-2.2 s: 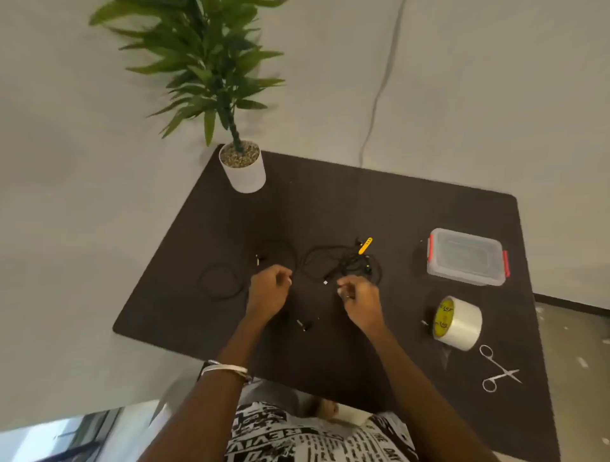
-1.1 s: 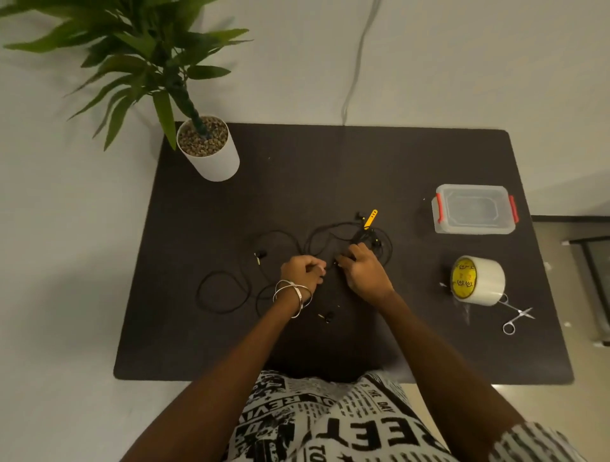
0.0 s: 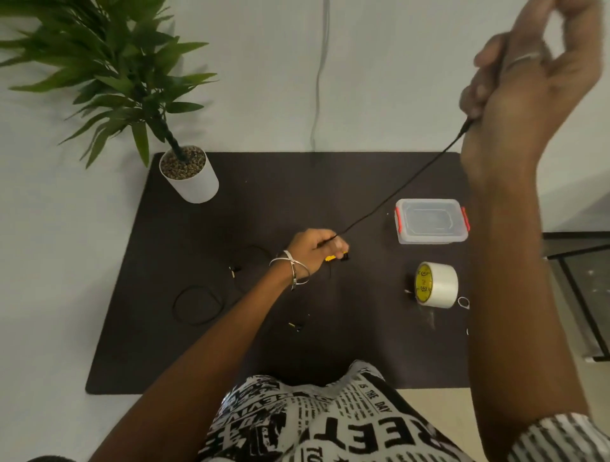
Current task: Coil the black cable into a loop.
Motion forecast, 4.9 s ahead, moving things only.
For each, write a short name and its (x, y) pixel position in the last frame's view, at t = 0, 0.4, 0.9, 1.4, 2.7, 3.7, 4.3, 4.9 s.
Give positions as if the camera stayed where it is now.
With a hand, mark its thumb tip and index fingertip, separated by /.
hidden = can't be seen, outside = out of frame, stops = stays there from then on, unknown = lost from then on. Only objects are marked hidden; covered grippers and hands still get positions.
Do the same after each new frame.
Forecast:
black cable with yellow strap: (343, 233) (350, 252) (354, 245) (347, 238) (337, 244) stops
left hand: (340, 242)/(343, 249) (340, 159)/(351, 189) (325, 197)/(326, 209) (322, 218)/(336, 214) (320, 202)/(327, 213) (305, 190)/(313, 204) (299, 193)/(304, 187) (317, 188)/(343, 194)
right hand: (526, 15)/(512, 13) (354, 184)/(346, 176) (395, 173)/(393, 173) (342, 214)/(341, 223) (350, 204)/(346, 218) (329, 216)/(326, 213) (310, 225)/(300, 215) (333, 195)/(327, 201)

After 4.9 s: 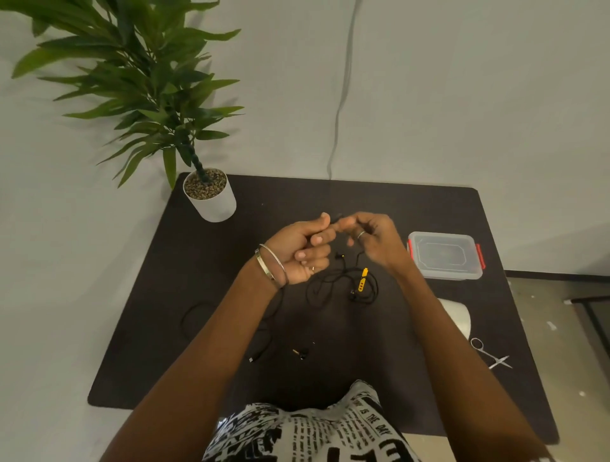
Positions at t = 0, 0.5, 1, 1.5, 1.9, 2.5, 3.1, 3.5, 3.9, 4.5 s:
black cable with yellow strap: (345, 274) (315, 249) (332, 265) (343, 264) (318, 271) (354, 264) (332, 247) (337, 256) (330, 228) (334, 218)
left hand: (330, 218)/(354, 226) (288, 197)/(286, 178) (308, 232)/(279, 193) (349, 265)/(371, 240) (306, 239)/(294, 211) (350, 258)/(370, 252) (281, 187)/(313, 186) (316, 194)/(349, 200) (290, 181)/(322, 182) (281, 176)/(313, 173)
right hand: (345, 225)/(339, 230) (328, 262)/(314, 267) (347, 251)/(343, 259) (346, 230)/(340, 231) (329, 296)/(325, 301) (359, 241)/(354, 222) (377, 270)/(369, 275) (328, 222)/(320, 204) (342, 232)/(344, 248) (389, 264)/(379, 266)

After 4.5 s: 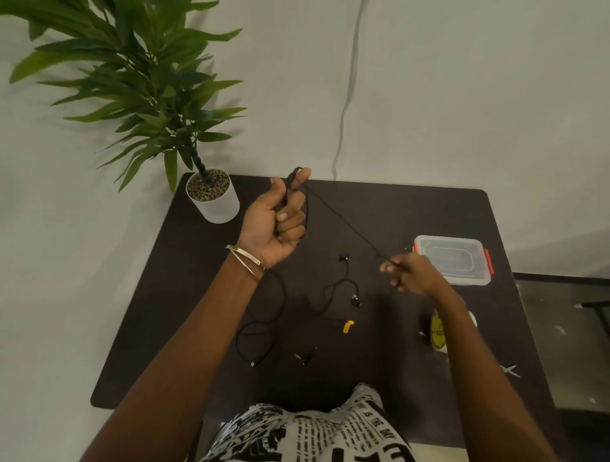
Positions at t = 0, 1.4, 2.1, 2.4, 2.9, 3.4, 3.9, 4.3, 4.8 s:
black cable with yellow strap: (338, 224) (327, 265) (348, 277) (338, 259) (327, 269) (332, 269) (321, 277) (315, 270) (345, 289)
left hand: (284, 181)/(316, 178) (303, 224)/(321, 237) (346, 280)/(362, 265) (338, 258)/(358, 239) (319, 233)/(349, 249) (308, 224)/(358, 237) (294, 228)/(330, 233) (311, 230)/(340, 239) (350, 294)/(353, 295)
right hand: (394, 270)/(385, 272) (351, 259)/(347, 264) (362, 230)/(349, 232) (351, 236)/(343, 241) (352, 276)/(351, 280) (347, 277)/(338, 276) (332, 324)/(323, 297) (330, 303)/(323, 291) (369, 281)/(352, 272)

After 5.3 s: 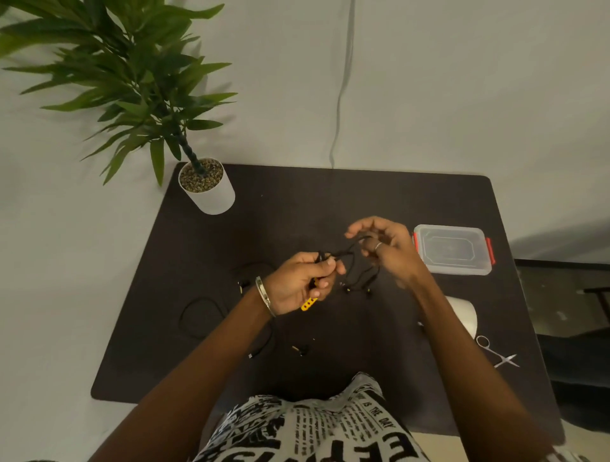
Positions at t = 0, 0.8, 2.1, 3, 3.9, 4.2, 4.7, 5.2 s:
black cable with yellow strap: (334, 267) (331, 269) (315, 263) (330, 259) (338, 276) (339, 281) (341, 282) (343, 271)
left hand: (336, 263)/(343, 273) (323, 248)/(317, 264) (313, 247)/(316, 239) (304, 231)/(325, 238) (341, 269)/(338, 229) (330, 267)/(336, 265) (330, 265)/(336, 278) (333, 254)/(338, 259)
right hand: (364, 244)/(349, 233) (339, 260)/(321, 251) (338, 276)/(322, 270) (351, 238)/(321, 248) (337, 264)/(338, 276) (343, 272)/(336, 273) (355, 268)/(340, 267) (351, 268)/(339, 257)

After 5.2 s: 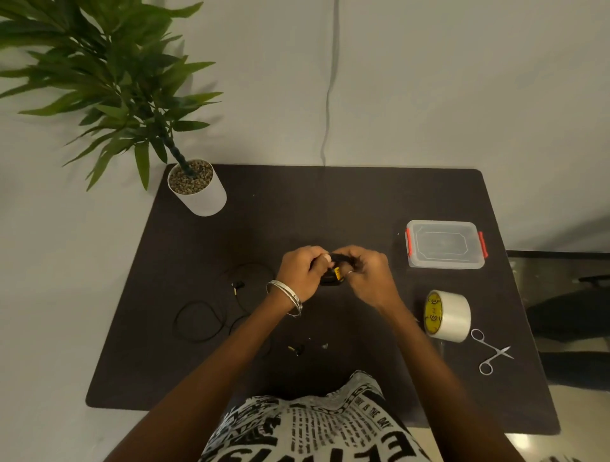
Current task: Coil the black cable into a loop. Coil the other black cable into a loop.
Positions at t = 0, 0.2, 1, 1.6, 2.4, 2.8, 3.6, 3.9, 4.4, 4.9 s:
black cable with yellow strap: (335, 270) (336, 270) (339, 279) (334, 280) (352, 292) (352, 292) (336, 298) stops
plain black cable: (226, 311) (226, 311) (226, 311) (226, 311) (226, 311) (226, 311) (239, 312) (234, 308) (245, 298) (243, 301)
left hand: (325, 253)/(330, 258) (324, 254)/(332, 257) (327, 255)/(333, 254) (322, 259)/(328, 262) (336, 301)/(342, 281) (341, 299)/(332, 276) (206, 317)/(212, 310) (182, 323)/(187, 317) (208, 317)/(211, 311) (225, 317)/(229, 313)
right hand: (344, 267)/(331, 256) (346, 264)/(333, 256) (340, 258)/(333, 254) (367, 245)/(370, 245) (359, 289)/(365, 284) (370, 285)/(372, 278) (263, 322)/(270, 318) (238, 319)/(251, 305) (279, 290)/(284, 287) (264, 345)/(261, 337)

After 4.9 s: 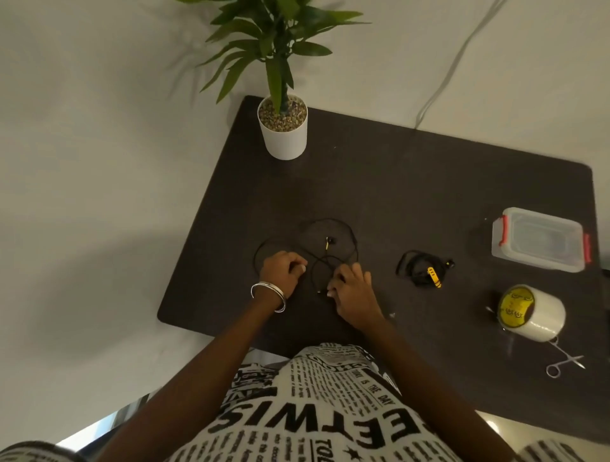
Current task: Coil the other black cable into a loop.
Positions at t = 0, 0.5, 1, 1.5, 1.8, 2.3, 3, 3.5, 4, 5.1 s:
plain black cable: (315, 254) (323, 261) (352, 249) (357, 230) (350, 236) (350, 235) (356, 229) (361, 223) (363, 233) (369, 233)
left hand: (301, 266)/(304, 263) (356, 246)/(355, 245) (356, 203)/(361, 209) (334, 119)/(352, 121) (365, 144)/(386, 136) (383, 149)/(406, 126) (344, 198)/(347, 169) (372, 198)/(391, 172) (351, 229)/(377, 208) (371, 236)/(381, 216)
right hand: (332, 301)/(331, 293) (354, 247)/(362, 232) (403, 220)/(399, 226) (386, 223)/(384, 200) (367, 172)/(361, 134) (363, 171)/(356, 180) (406, 201)/(401, 205) (378, 201)/(365, 208) (398, 198)/(392, 201) (406, 180)/(401, 185)

